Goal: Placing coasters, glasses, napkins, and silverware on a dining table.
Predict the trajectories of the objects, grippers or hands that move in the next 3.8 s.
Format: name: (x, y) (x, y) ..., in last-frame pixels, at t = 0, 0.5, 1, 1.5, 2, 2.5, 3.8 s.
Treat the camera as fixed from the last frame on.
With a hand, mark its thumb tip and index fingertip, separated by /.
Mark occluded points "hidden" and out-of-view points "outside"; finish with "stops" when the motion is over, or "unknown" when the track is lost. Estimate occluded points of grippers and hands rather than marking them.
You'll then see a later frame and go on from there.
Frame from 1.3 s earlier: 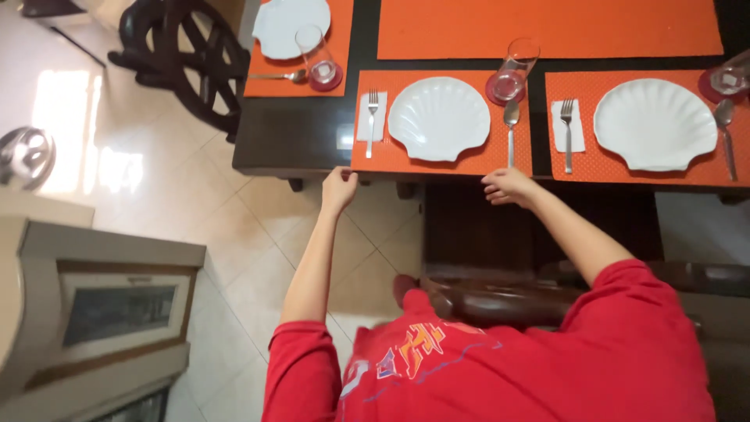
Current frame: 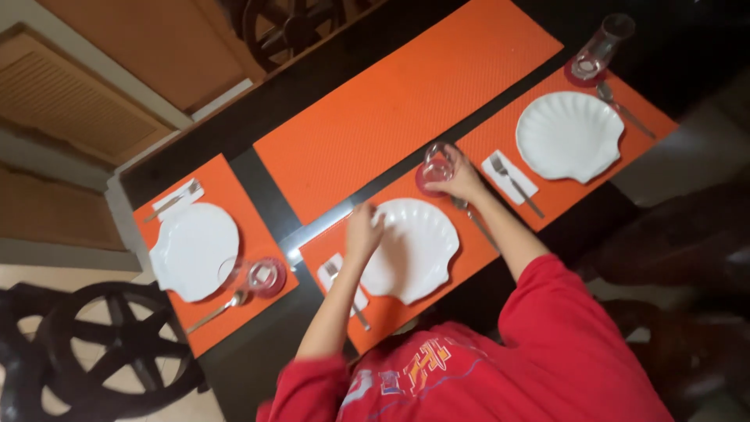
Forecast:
clear drinking glass: (438, 165) (455, 153) (462, 151) (464, 157) (425, 164) stops
round red coaster: (431, 181) (445, 170) (449, 169) (453, 174) (418, 176) stops
orange placemat: (217, 256) (217, 256) (217, 256) (217, 256) (217, 256) (229, 233) (224, 248)
left hand: (383, 214)/(374, 209) (432, 174)/(425, 171) (433, 174)/(430, 172) (439, 175)/(434, 177) (359, 240)/(355, 232) (200, 331)/(182, 335) (209, 339)/(206, 344)
right hand: (426, 188)/(445, 145) (443, 174)/(447, 148) (446, 170)/(457, 143) (447, 171)/(462, 148) (445, 178)/(455, 164) (298, 271)/(302, 249) (305, 281)/(313, 268)

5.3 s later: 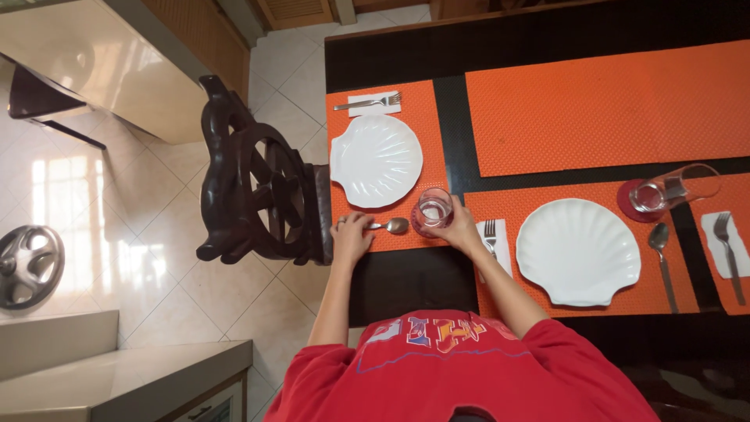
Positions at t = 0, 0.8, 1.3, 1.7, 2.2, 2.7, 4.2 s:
metal fork: (369, 102) (369, 102) (387, 112) (385, 111) (387, 111) (376, 109) (376, 109)
folded white napkin: (374, 104) (374, 104) (390, 115) (389, 114) (389, 116) (384, 110) (384, 110)
metal fork: (490, 238) (490, 238) (490, 238) (490, 238) (490, 238) (490, 238) (509, 260)
folded white napkin: (493, 246) (493, 246) (493, 246) (493, 246) (493, 246) (493, 246) (504, 262)
left hand: (371, 236)/(370, 219) (351, 122)/(345, 121) (368, 111)/(367, 107) (363, 106)/(363, 106) (366, 107)/(365, 104) (360, 104)/(350, 84) (495, 241)/(489, 224)
right hand: (420, 230)/(441, 197) (446, 117)/(446, 113) (411, 116)/(417, 108) (413, 111)/(418, 114) (413, 114)/(419, 116) (527, 146)/(528, 143) (511, 279)/(517, 280)

